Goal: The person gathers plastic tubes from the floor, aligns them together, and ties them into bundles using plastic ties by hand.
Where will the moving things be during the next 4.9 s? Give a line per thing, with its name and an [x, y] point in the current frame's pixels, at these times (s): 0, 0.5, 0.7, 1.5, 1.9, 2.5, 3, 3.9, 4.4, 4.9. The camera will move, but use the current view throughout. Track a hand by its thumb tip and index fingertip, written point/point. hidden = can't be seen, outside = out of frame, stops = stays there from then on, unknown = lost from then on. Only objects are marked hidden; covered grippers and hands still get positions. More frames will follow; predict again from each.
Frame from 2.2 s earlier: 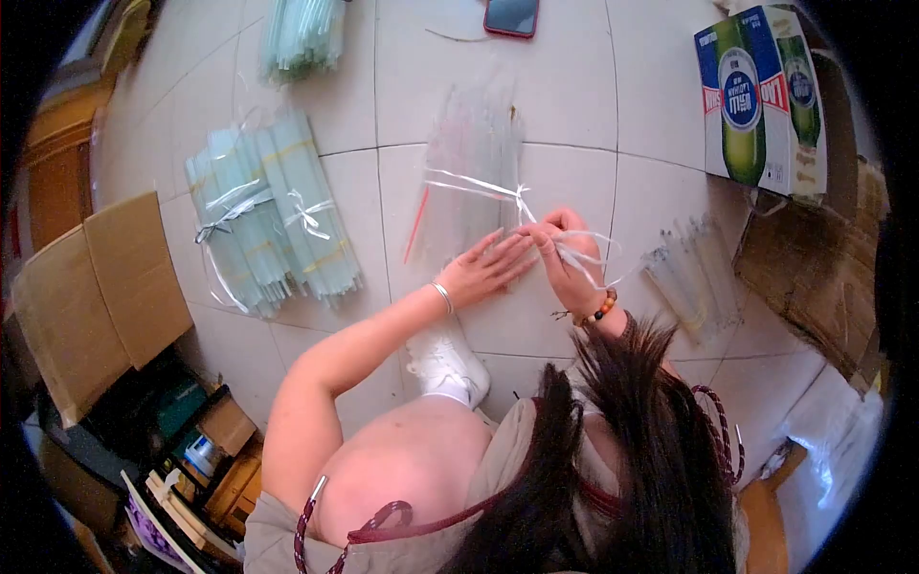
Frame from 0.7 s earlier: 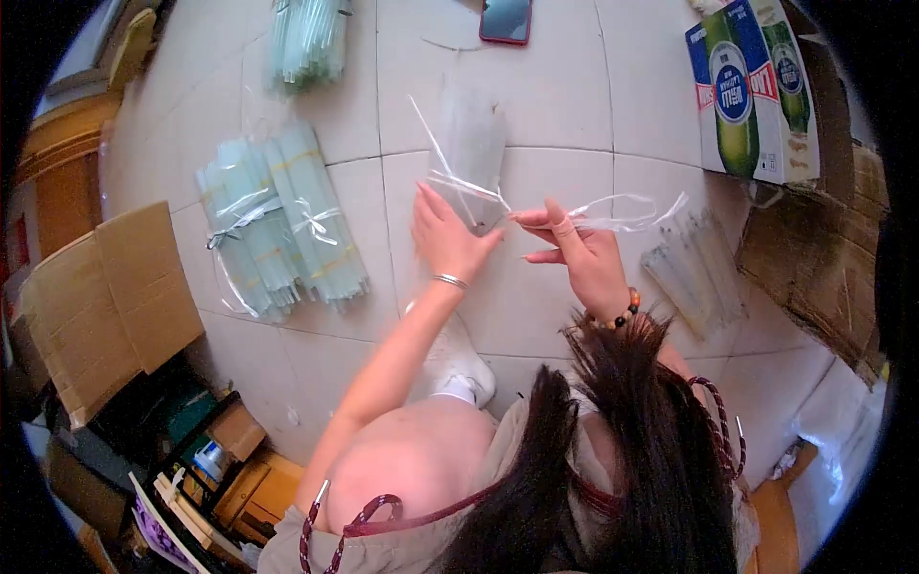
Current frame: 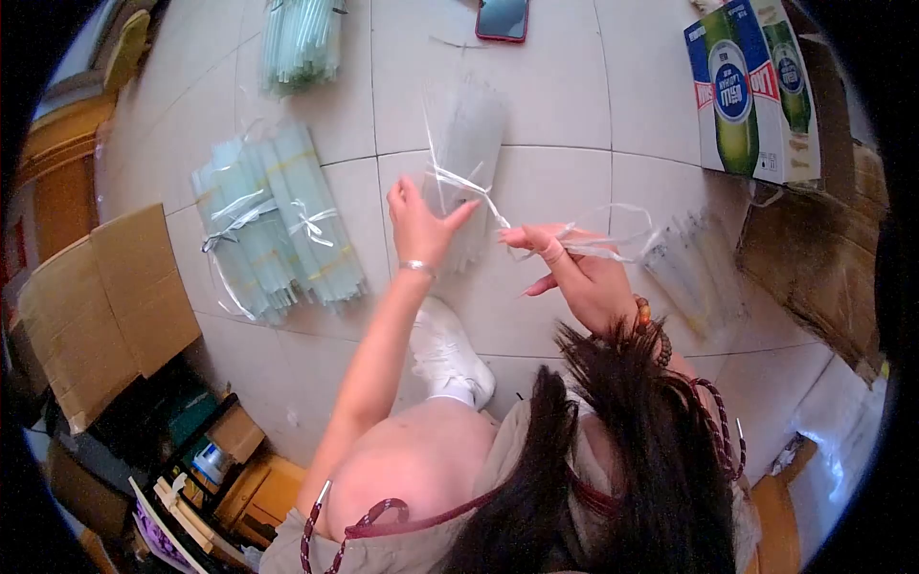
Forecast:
bundle of clear plastic tubes: [465, 168] [456, 164] [461, 166] [465, 166] [461, 148] [488, 173] [481, 185] [493, 176] [486, 182] [493, 163]
white plastic tie: [504, 225] [534, 199] [531, 190] [482, 190] [482, 191] [510, 208] [506, 212] [512, 211] [509, 211] [508, 195]
left hand: [472, 209]/[407, 176] [480, 204]/[415, 175] [472, 203]/[418, 170] [474, 200]/[417, 166] [460, 191]/[419, 161] [469, 227]/[442, 173] [378, 276]/[392, 269] [406, 202]/[390, 197] [394, 256]/[407, 253] [487, 189]/[461, 164]
right hand: [541, 234]/[511, 240] [616, 188]/[582, 210] [626, 175]/[615, 202] [493, 196]/[493, 216] [514, 160]/[504, 191] [499, 170]/[512, 208] [504, 166]/[519, 211] [509, 162]/[524, 213] [508, 162]/[515, 214] [487, 152]/[515, 194]

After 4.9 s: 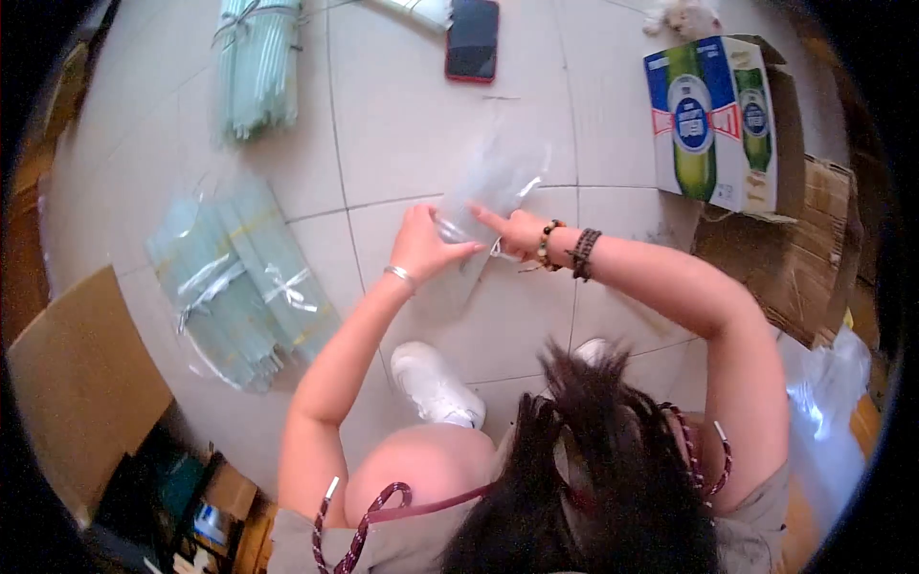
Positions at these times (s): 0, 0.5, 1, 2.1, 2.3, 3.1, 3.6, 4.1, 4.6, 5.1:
bundle of clear plastic tubes: [474, 215] [494, 231] [441, 227] [387, 242] [380, 245] [410, 216] [444, 206] [461, 203] stops
white plastic tie: [492, 247] [479, 268] [531, 210] [438, 209] [436, 207] [447, 178] [478, 178] [499, 171] stops
left hand: [472, 242]/[439, 215] [492, 276]/[459, 219] [454, 270]/[430, 204] [408, 214]/[397, 180] [397, 214]/[390, 182] [425, 220]/[402, 193] [466, 231]/[422, 206] [442, 228]/[425, 216] [411, 151]/[407, 152] [419, 197]/[415, 192]
right hand: [472, 210]/[496, 242] [476, 245]/[480, 229] [435, 265]/[445, 207] [398, 254]/[384, 186] [397, 256]/[379, 192] [398, 240]/[386, 175] [429, 211]/[446, 210] [446, 190]/[498, 170] stops

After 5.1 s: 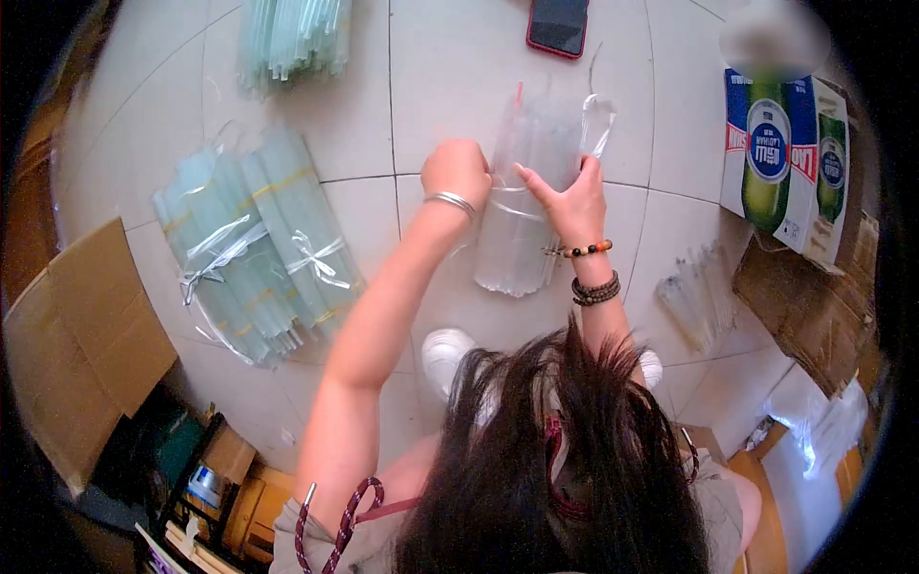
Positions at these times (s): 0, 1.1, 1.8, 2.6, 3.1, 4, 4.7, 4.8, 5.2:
white plastic tie: [582, 165] [582, 164] [580, 179] [574, 209] [559, 209] [578, 226] [569, 217] [569, 219] [553, 221]
left hand: [483, 173]/[478, 167] [414, 245]/[406, 241] [521, 124]/[521, 118] [532, 198]/[528, 136] [552, 259]/[529, 188] [549, 261]/[528, 188] [552, 243]/[524, 179] [547, 243]/[522, 181] [547, 260]/[510, 199]
right hand: [522, 172]/[580, 158] [523, 175]/[582, 157] [558, 160]/[577, 162] [591, 186]/[591, 177] [571, 207]/[565, 196] [645, 203]/[625, 229] [578, 239]/[591, 222] [577, 241]/[589, 228] [575, 244]/[589, 257]

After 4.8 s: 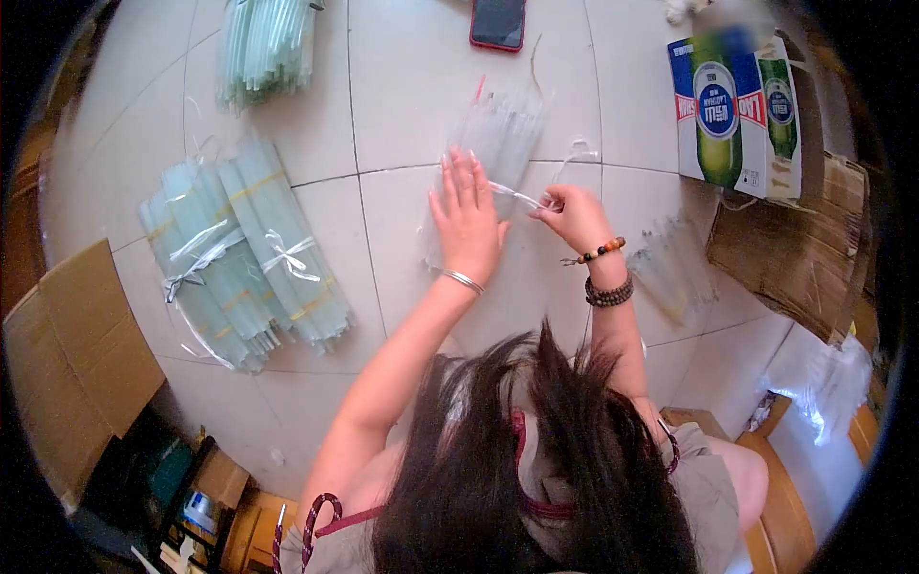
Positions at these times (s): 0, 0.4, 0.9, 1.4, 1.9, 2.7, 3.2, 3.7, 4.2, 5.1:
bundle of clear plastic tubes: [487, 179] [479, 180] [439, 164] [427, 149] [438, 153] [441, 134] [457, 198] [485, 262] [462, 191] [416, 203]
white plastic tie: [524, 198] [503, 195] [435, 165] [452, 188] [451, 187] [464, 171] [426, 211] [474, 217] [428, 193] [422, 208]
left hand: [505, 222]/[471, 162] [507, 239]/[461, 179] [460, 210]/[404, 160] [439, 181]/[393, 150] [449, 187]/[415, 146] [449, 164]/[412, 125] [444, 244]/[448, 219] [449, 297]/[441, 256] [446, 234]/[445, 175] [394, 231]/[389, 227]
right hand: [533, 217]/[545, 205] [527, 214]/[544, 226] [437, 175]/[449, 196] [484, 241]/[498, 277] [464, 232]/[475, 258] [523, 233]/[525, 258] [484, 247]/[482, 262] [507, 159]/[518, 176] [494, 214]/[474, 226] [463, 164]/[460, 199]

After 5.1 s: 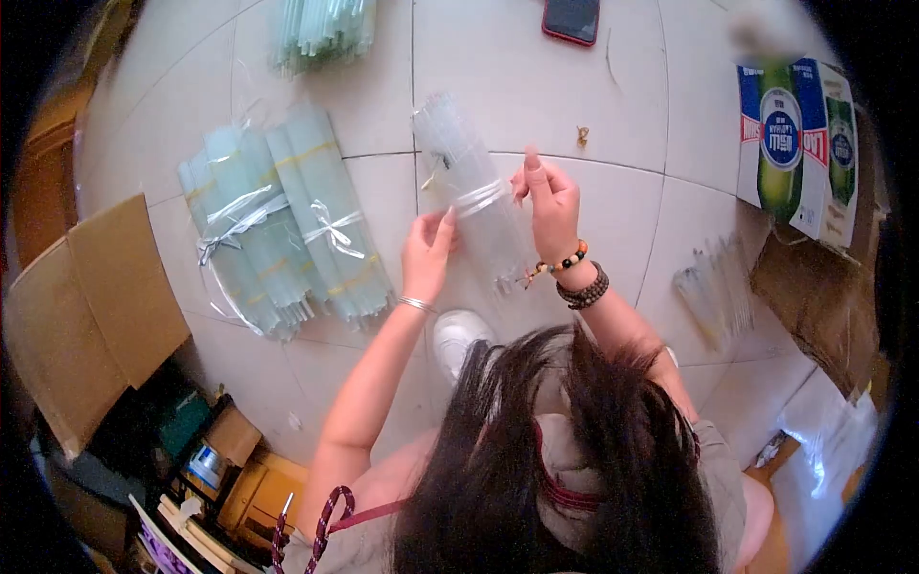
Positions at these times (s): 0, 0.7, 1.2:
bundle of clear plastic tubes: [474, 191] [497, 186] [507, 182]
white plastic tie: [480, 197] [502, 187] [506, 184]
right hand: [531, 158]/[523, 194] [510, 216]/[548, 193] [521, 213]/[559, 205]

